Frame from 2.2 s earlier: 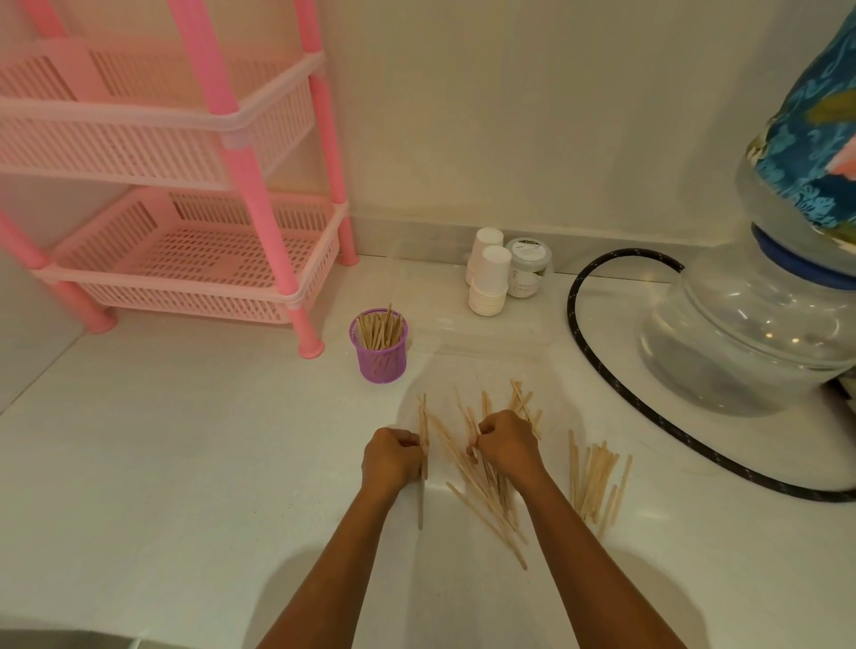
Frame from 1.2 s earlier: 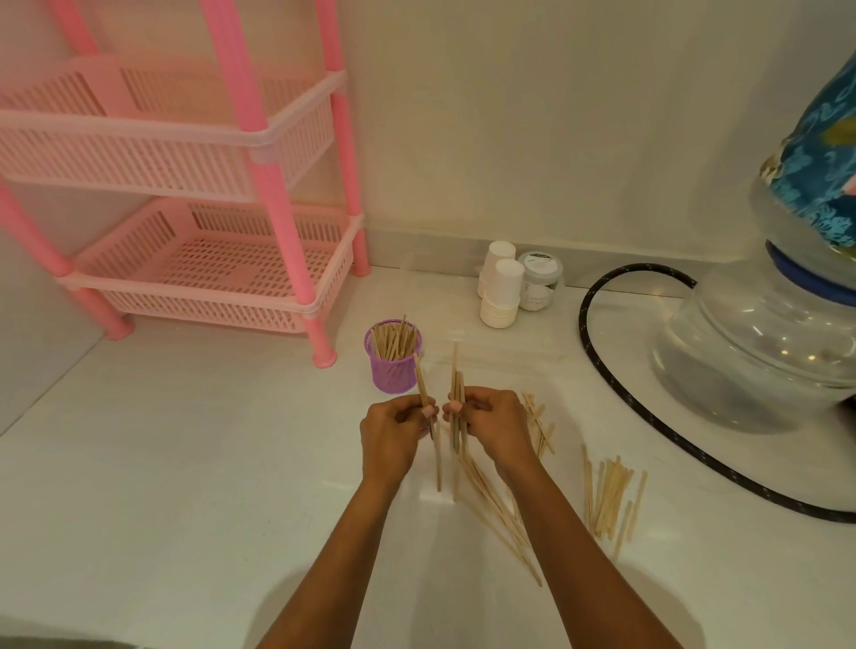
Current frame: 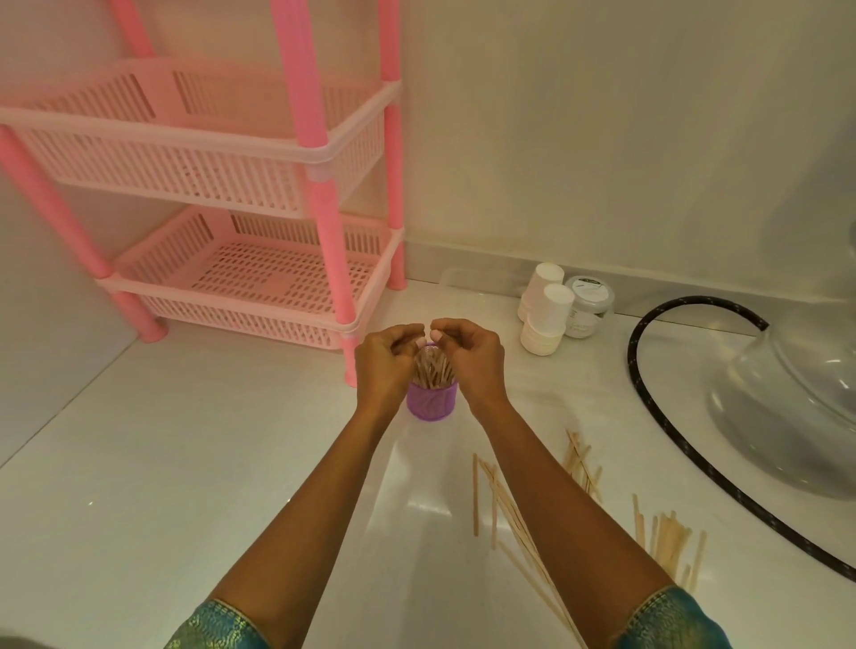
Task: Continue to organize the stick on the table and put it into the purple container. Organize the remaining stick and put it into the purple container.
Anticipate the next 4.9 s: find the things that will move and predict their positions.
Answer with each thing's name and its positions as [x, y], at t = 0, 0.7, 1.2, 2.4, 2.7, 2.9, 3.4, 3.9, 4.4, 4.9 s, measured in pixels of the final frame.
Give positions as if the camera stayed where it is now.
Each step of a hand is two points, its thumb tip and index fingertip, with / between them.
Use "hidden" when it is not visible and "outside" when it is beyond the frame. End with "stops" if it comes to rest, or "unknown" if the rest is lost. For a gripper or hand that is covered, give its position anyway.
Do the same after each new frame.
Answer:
bunch of wooden sticks: hidden hidden hidden hidden hidden [472, 511] [482, 536] [480, 532] [476, 530] [488, 501]
bunch of wooden sticks: hidden hidden hidden [571, 480] [571, 480] [571, 480] [564, 474] [531, 474] [519, 474] [513, 471]
left hand: [417, 337]/[419, 324] [454, 388]/[457, 379] [493, 465]/[470, 446] [473, 475]/[458, 474] [453, 481]/[452, 485] [463, 493]/[457, 487] [496, 500]/[462, 494] [492, 498]/[474, 495] [500, 499]/[468, 483] [486, 498]/[477, 490]
right hand: [437, 334]/[434, 324] [506, 364]/[499, 359] [509, 461]/[509, 451] [548, 536]/[535, 528] [561, 523]/[548, 523] [534, 511]/[524, 517] [546, 481]/[546, 471] [533, 498]/[526, 493] [509, 484]/[531, 475] [528, 481]/[522, 477]

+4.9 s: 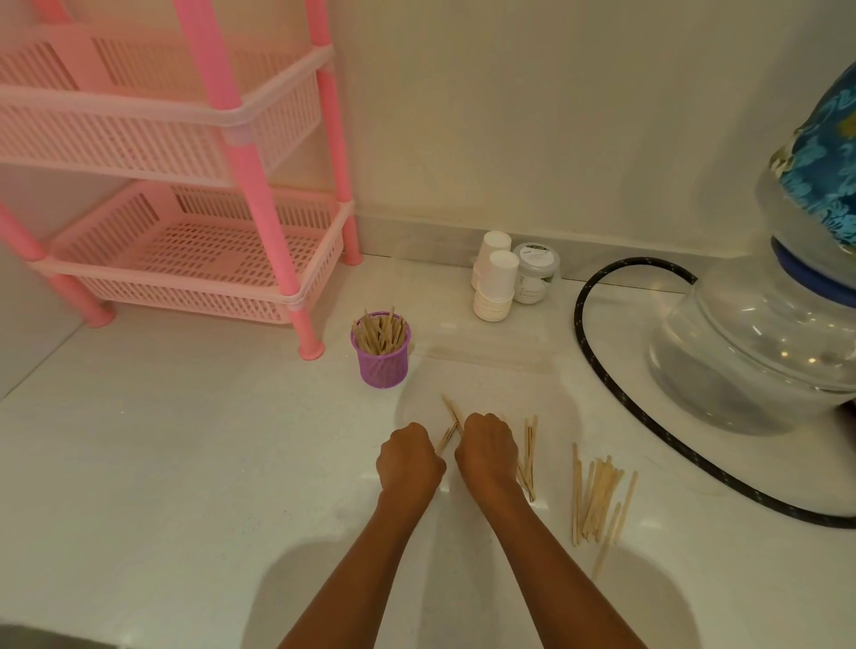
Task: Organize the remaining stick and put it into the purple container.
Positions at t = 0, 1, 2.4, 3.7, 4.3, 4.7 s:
bunch of wooden sticks: [436, 458] [421, 417] [372, 327] hidden hidden hidden
bunch of wooden sticks: [460, 428] [473, 407] [389, 328] hidden hidden hidden
bunch of wooden sticks: hidden hidden hidden [444, 452] [483, 460] [486, 467]
left hand: [434, 454]/[426, 448] [423, 410]/[425, 404] [366, 292]/[360, 280] [389, 436]/[333, 428] [536, 479]/[482, 434] [520, 473]/[456, 424]
right hand: [473, 437]/[469, 434] [467, 414]/[462, 407] [389, 296]/[393, 283] [512, 418]/[508, 405] [616, 481]/[615, 461] [581, 471]/[612, 479]

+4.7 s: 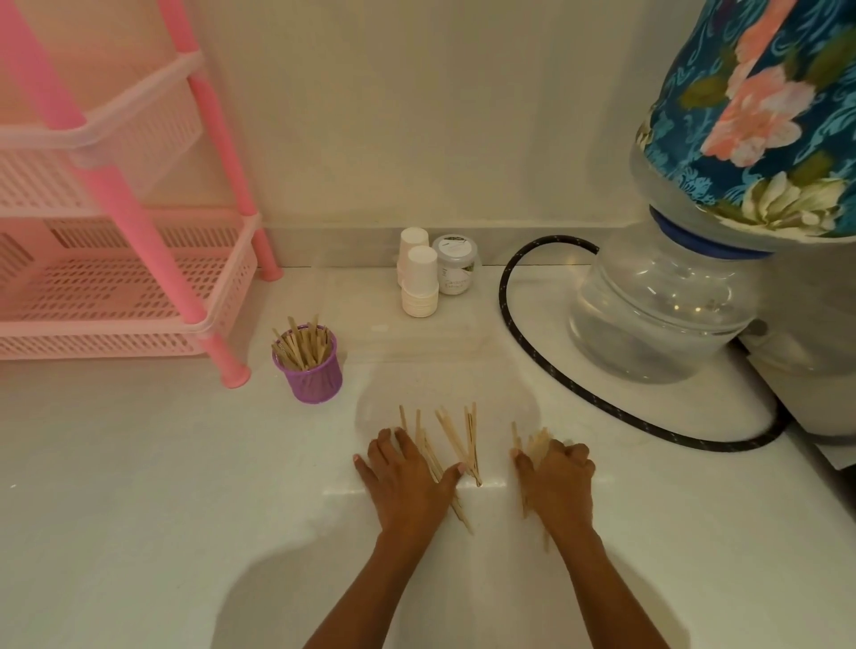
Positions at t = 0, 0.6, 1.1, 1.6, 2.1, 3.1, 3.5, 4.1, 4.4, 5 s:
bunch of wooden sticks: [431, 462] [413, 462] [399, 435] [394, 447] [394, 449] [397, 458] [391, 450] [280, 325] [279, 317] hidden
bunch of wooden sticks: [538, 468] [444, 450] [424, 431] [434, 442] [439, 445] [423, 441] [427, 441] [323, 316] [289, 298] hidden
left hand: [463, 461]/[396, 426] [422, 451]/[390, 435] [395, 440]/[388, 439] [379, 436]/[378, 433] [395, 436]/[382, 434] [389, 450]/[390, 452] [390, 435]/[392, 430] [276, 323]/[275, 309] [271, 310]/[272, 296] [266, 310]/[266, 298]
right hand: [520, 447]/[550, 448] [426, 439]/[458, 423] [431, 441]/[431, 441] [429, 432]/[434, 431] [429, 434]/[440, 430] [437, 448]/[436, 455] [429, 431]/[425, 448] [324, 312]/[313, 300] [292, 292]/[278, 283] [313, 289]/[311, 283]

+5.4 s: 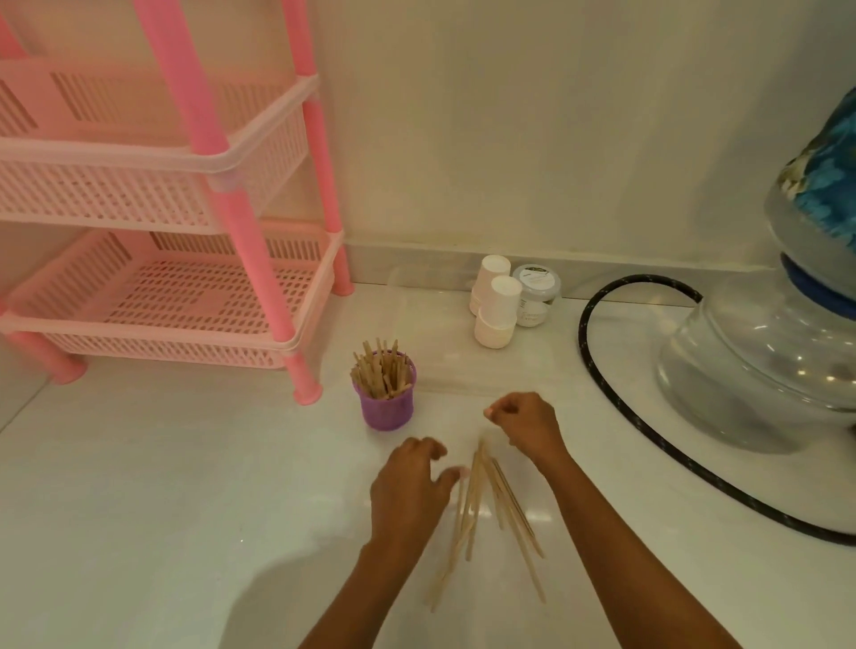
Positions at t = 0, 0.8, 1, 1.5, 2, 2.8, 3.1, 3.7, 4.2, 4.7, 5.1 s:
bunch of wooden sticks: [467, 515] [480, 518] [480, 522] [483, 507] [453, 502] [431, 487] [434, 486] [448, 474] [442, 479] [452, 465] [450, 464]
bunch of wooden sticks: [512, 506] [525, 524] [534, 530] [521, 508] [519, 504] [484, 499] [491, 501] [478, 499] [490, 460] [470, 449] [470, 454]
left hand: [467, 460]/[449, 444] [472, 555]/[454, 560] [462, 543]/[458, 559] [489, 482]/[461, 473] [448, 478]/[439, 467] [430, 474]/[427, 478] [426, 457]/[406, 443] [464, 465]/[429, 450] [452, 478]/[426, 469] [445, 464]/[431, 454] [452, 462]/[440, 460]
right hand: [485, 408]/[489, 414] [531, 534]/[529, 532] [547, 539]/[550, 553] [503, 488]/[519, 494] [489, 482]/[518, 474] [480, 504]/[487, 483] [497, 493]/[501, 491] [461, 524]/[492, 491] [487, 475]/[493, 472] [475, 461]/[473, 453] [479, 462]/[476, 464]

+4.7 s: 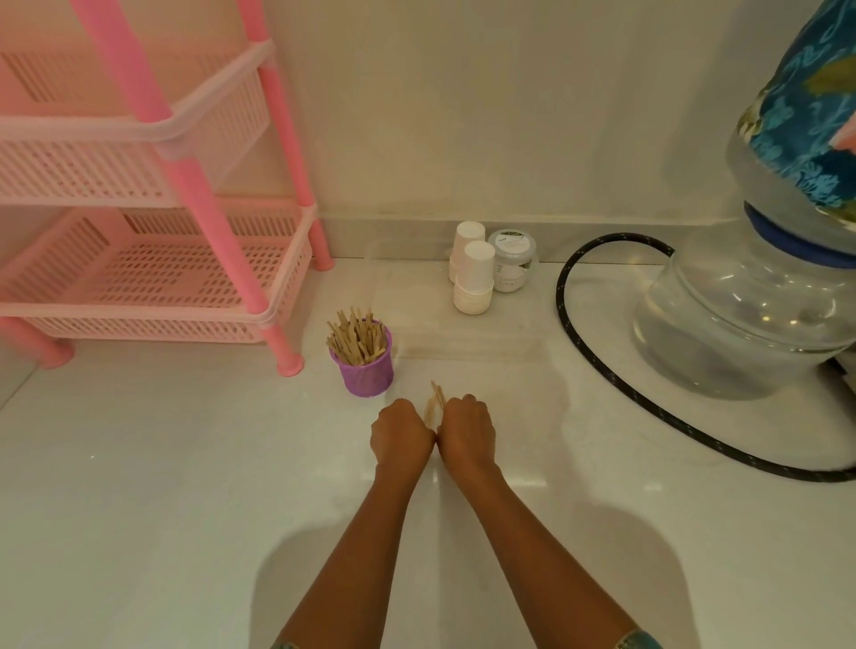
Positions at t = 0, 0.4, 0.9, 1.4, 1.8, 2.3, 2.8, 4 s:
bunch of wooden sticks: [428, 426] [426, 423] [414, 446] [403, 453] [393, 450] [392, 454] [389, 418] [336, 330]
bunch of wooden sticks: [443, 408] [442, 411] [456, 420] [470, 441] [459, 424] [438, 428] [435, 431] [414, 313]
left hand: [422, 425]/[410, 417] [429, 422]/[417, 421] [426, 438]/[409, 440] [413, 443]/[408, 438] [395, 444]/[399, 437] [397, 444]/[396, 440] [394, 413]/[397, 409] [337, 326]/[335, 311]
right hand: [451, 421]/[450, 414] [455, 421]/[452, 423] [466, 436]/[468, 425] [466, 444]/[466, 452] [472, 427]/[470, 435] [456, 431]/[451, 423] [454, 458]/[454, 446] [411, 306]/[403, 309]

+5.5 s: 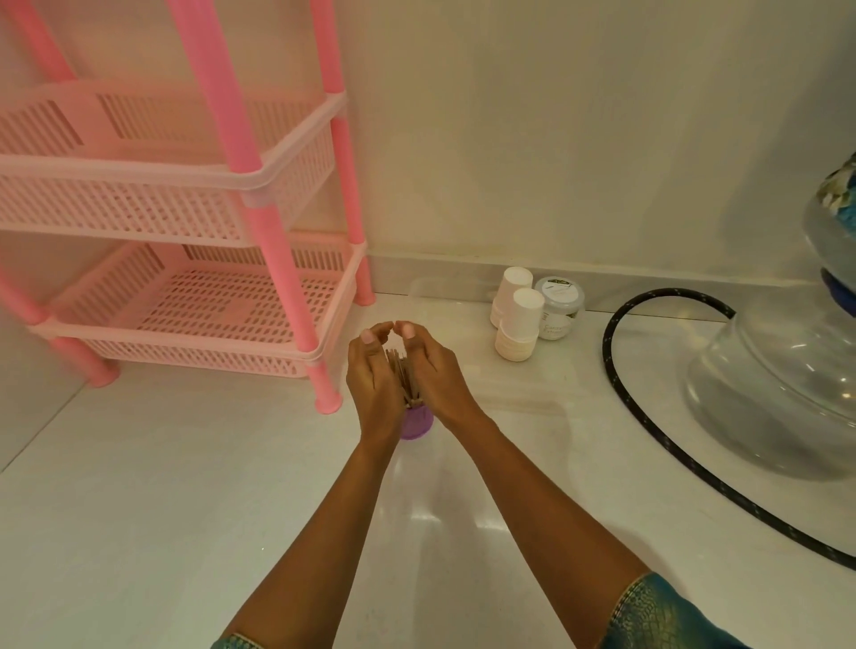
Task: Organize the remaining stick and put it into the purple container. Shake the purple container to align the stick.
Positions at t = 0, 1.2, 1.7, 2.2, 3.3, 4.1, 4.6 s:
purple mesh container: [415, 408] [412, 407] [445, 457] [473, 481] [501, 481] [522, 482] [509, 472]
left hand: [367, 335]/[389, 325] [379, 383]/[402, 373] [454, 487]/[420, 429] [474, 508]/[454, 459] [504, 515]/[478, 454] [529, 556]/[496, 454] [482, 483]/[480, 428]
right hand: [408, 328]/[392, 326] [436, 381]/[437, 365] [441, 484]/[462, 429] [461, 517]/[487, 453] [481, 515]/[517, 454] [499, 520]/[519, 446] [533, 480]/[523, 431]

